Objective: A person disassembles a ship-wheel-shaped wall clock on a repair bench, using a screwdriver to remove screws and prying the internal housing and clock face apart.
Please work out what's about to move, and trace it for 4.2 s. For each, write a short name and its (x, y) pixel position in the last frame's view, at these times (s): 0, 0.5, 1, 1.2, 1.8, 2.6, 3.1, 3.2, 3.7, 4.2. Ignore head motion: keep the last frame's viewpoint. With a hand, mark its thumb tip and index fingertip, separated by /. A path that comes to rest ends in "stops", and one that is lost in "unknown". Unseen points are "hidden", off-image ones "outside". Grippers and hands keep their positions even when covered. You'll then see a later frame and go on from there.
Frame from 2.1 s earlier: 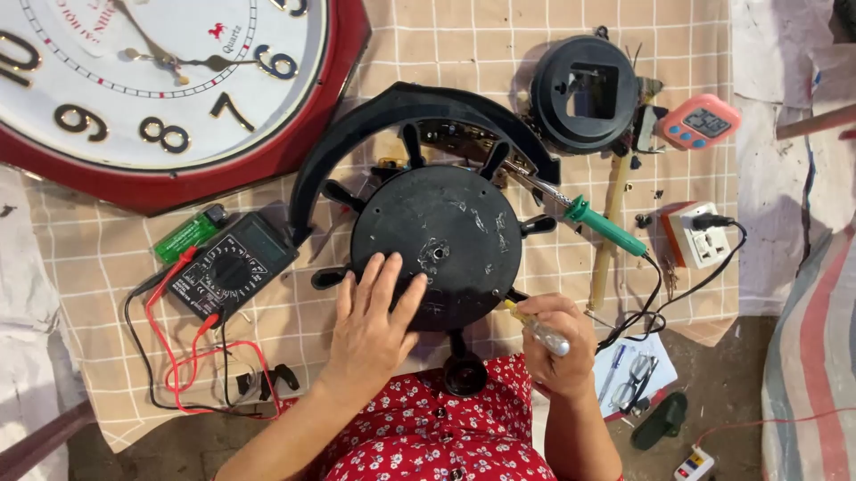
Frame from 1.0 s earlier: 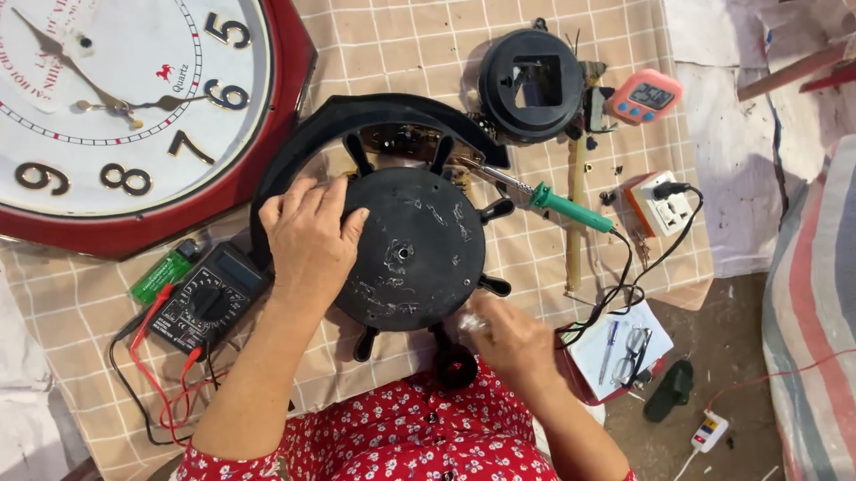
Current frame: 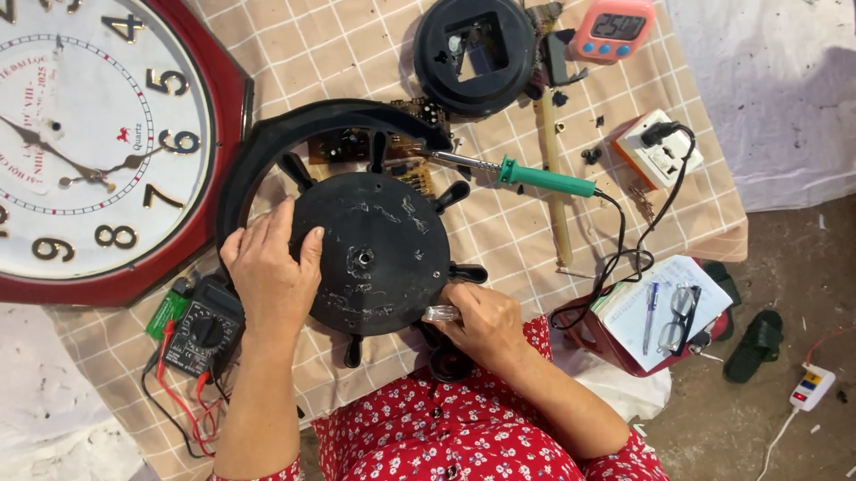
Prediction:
screwdriver with clear handle and yellow shaft: (443, 313) (446, 306) (542, 310) (529, 314) (476, 311) (448, 309) (459, 306) (458, 305) (441, 287) hidden
black ship-wheel and anchor clock frame: (358, 237) (357, 236) (350, 235) (348, 236) (340, 241) (342, 240) (356, 238) (357, 237) (344, 239) (344, 239)
left hand: (322, 228)/(290, 199) (326, 237)/(286, 205) (410, 329)/(379, 261) (408, 327)/(398, 283) (403, 335)/(390, 289) (402, 338)/(384, 288) (304, 229)/(280, 211) (300, 227)/(281, 212) (388, 304)/(382, 266) (428, 313)/(441, 291)
right hand: (431, 314)/(445, 299) (442, 305)/(447, 291) (509, 299)/(503, 284) (506, 310)/(506, 292) (459, 316)/(461, 292) (426, 309)/(428, 292) (436, 303)/(432, 287) (438, 305)/(431, 291) (428, 283)/(420, 278) (426, 291)/(410, 275)

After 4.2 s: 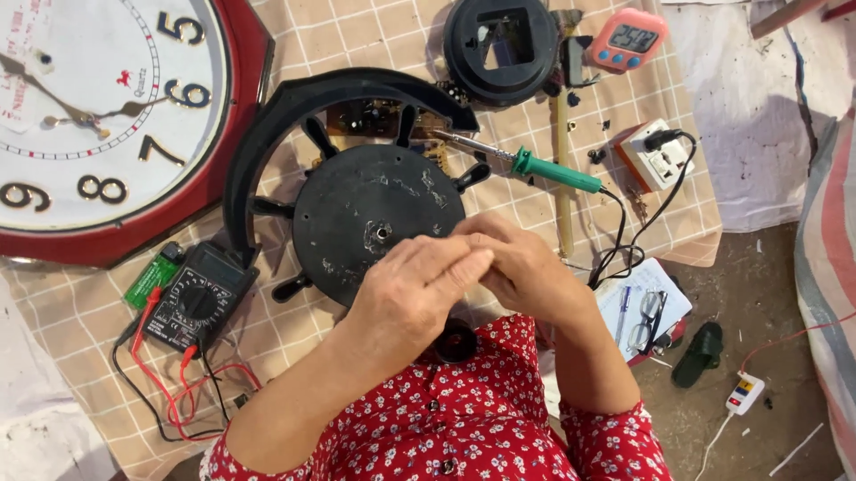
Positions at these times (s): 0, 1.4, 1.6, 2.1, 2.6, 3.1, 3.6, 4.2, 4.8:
screwdriver with clear handle and yellow shaft: hidden hidden hidden hidden (488, 285) (549, 257) (498, 256) (518, 237) (497, 264)
black ship-wheel and anchor clock frame: (369, 210) (369, 210) (369, 210) (369, 210) (369, 210) (369, 210) (370, 211) (379, 205) (394, 189)
round clock face with black back housing: (380, 228) (380, 228) (380, 228) (380, 228) (380, 228) (380, 228) (381, 228) (390, 220) (407, 202)
left hand: (478, 275)/(495, 254) (505, 282)/(523, 281) (509, 285)/(521, 270) (480, 275)/(510, 270) (475, 287)/(499, 296) (317, 310)/(316, 296) (326, 316)/(315, 294) (342, 293)/(341, 301) (376, 291)/(376, 280)
right hand: (461, 262)/(445, 245) (468, 282)/(459, 251) (463, 276)/(459, 255) (465, 272)/(465, 252) (455, 277)/(455, 261) (532, 256)/(536, 262) (485, 266)/(483, 244) (502, 248)/(498, 233) (482, 269)/(475, 249)

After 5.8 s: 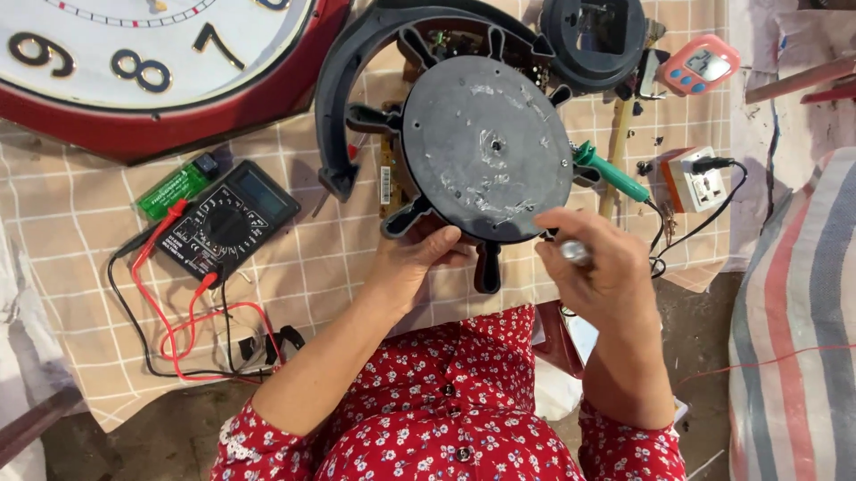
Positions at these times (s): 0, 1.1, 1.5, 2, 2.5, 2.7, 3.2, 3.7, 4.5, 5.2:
screwdriver with clear handle and yellow shaft: (571, 250) (533, 225) (551, 68) (527, 75) (528, 77) (525, 80) (523, 82) (613, 93) (565, 199) (532, 85)
black ship-wheel and anchor clock frame: (472, 139) (467, 138) (463, 135) stops
round clock face with black back housing: (488, 148) (484, 146) (476, 147) (472, 146) (473, 148) (471, 149) (470, 152) stops
left hand: (459, 232)/(454, 213) (459, 221)/(449, 212) (439, 220)/(442, 208) (432, 219)/(436, 208) (428, 217)/(439, 206) (429, 212)/(435, 198) (432, 214)/(428, 198) (416, 225)/(413, 209) (421, 218)/(421, 210) (432, 223)/(425, 201)
right hand: (540, 244)/(534, 226) (530, 237)/(510, 206) (546, 79)/(551, 53) (522, 87)/(521, 66) (523, 87)/(516, 67) (523, 88)/(516, 68) (514, 90)/(513, 67) (584, 106)/(591, 86) (539, 199)/(543, 166) (527, 95)/(522, 58)

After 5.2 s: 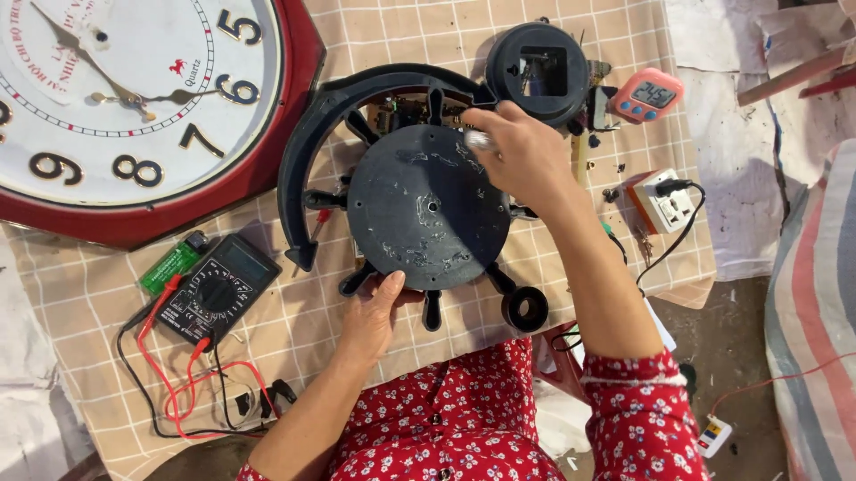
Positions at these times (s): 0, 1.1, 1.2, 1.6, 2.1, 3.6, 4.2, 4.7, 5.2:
screwdriver with clear handle and yellow shaft: (477, 140) (466, 141) (466, 143) (557, 141) (559, 279) (493, 165) (583, 262) (476, 296) (467, 290)
left hand: (401, 273)/(395, 253) (406, 271)/(399, 250) (407, 274)/(399, 252) (405, 273)/(399, 253) (420, 264)/(401, 257) (398, 272)/(397, 260) (408, 276)/(404, 263) (413, 269)/(407, 269) (415, 286)/(400, 269)
right hand: (475, 149)/(464, 119) (470, 149)/(464, 133) (471, 150)/(463, 133) (529, 142)/(518, 126) (530, 291)/(515, 263) (485, 167)/(481, 150) (527, 254)/(527, 238) (432, 305)/(437, 283) (454, 301)/(454, 282)

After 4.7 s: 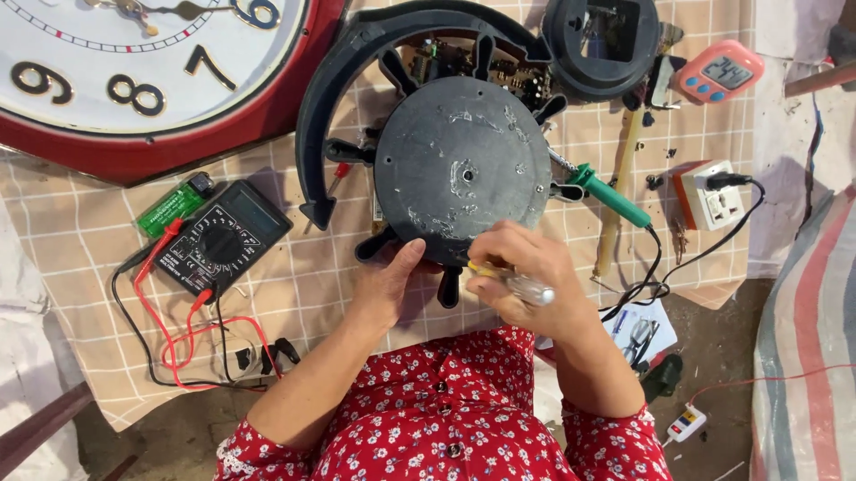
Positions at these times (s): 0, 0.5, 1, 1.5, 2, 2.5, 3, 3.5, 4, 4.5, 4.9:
screwdriver with clear handle and yellow shaft: (514, 281) (500, 271) (641, 266) (719, 268) (671, 223) (638, 212) (550, 241) (567, 263) (656, 256) (638, 239) (627, 228)
black ship-wheel and anchor clock frame: (448, 156) (453, 152) (448, 155) (461, 159) (472, 162) (472, 162) (458, 167) (454, 159) stops
round clock face with black back housing: (463, 172) (468, 170) (463, 172) (473, 176) (483, 182) (483, 182) (480, 184) (476, 176) (421, 172) (504, 290) (487, 249)
left hand: (439, 240)/(429, 237) (437, 257)/(421, 236) (418, 242)/(421, 241) (413, 275)/(390, 243) (400, 292)/(400, 266) (331, 250)/(331, 226) (433, 194)/(399, 139) (414, 187)/(388, 129) (311, 183)/(286, 101) (462, 375)/(466, 364) (396, 272)/(389, 224)
right hand: (465, 285)/(470, 261) (484, 281)/(486, 260) (650, 264)/(665, 258) (697, 270)/(701, 258) (660, 215)/(660, 204) (628, 214)/(628, 189) (541, 249)/(546, 219) (553, 271)/(560, 219) (617, 260)/(622, 199) (611, 213)/(542, 209) (571, 242)/(571, 214)

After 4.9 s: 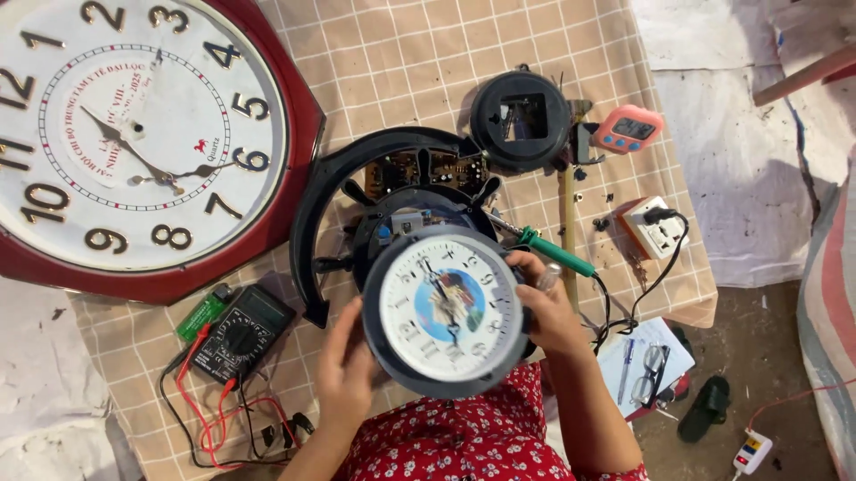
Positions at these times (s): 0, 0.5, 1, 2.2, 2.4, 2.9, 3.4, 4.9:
screwdriver with clear handle and yellow shaft: (548, 278) (569, 253) (555, 271) (566, 374) (553, 366) (533, 364) (527, 374) hidden
round clock face with black back housing: (445, 311) (393, 276) (379, 265) (455, 301) (458, 304) (457, 303) (457, 305) (450, 297)
left hand: (369, 343)/(362, 304) (361, 323)/(335, 288) (354, 319)/(324, 281) (415, 336)/(406, 299) (417, 337)/(405, 300) (412, 337)/(400, 298) (419, 345)/(419, 308) (406, 342)/(408, 331)
right hand: (506, 297)/(503, 273) (552, 258)/(553, 226) (547, 273)/(547, 254) (548, 384)/(541, 369) (540, 371)/(536, 361) (523, 368)/(516, 361) (514, 367)/(510, 369) (477, 307)/(463, 300)

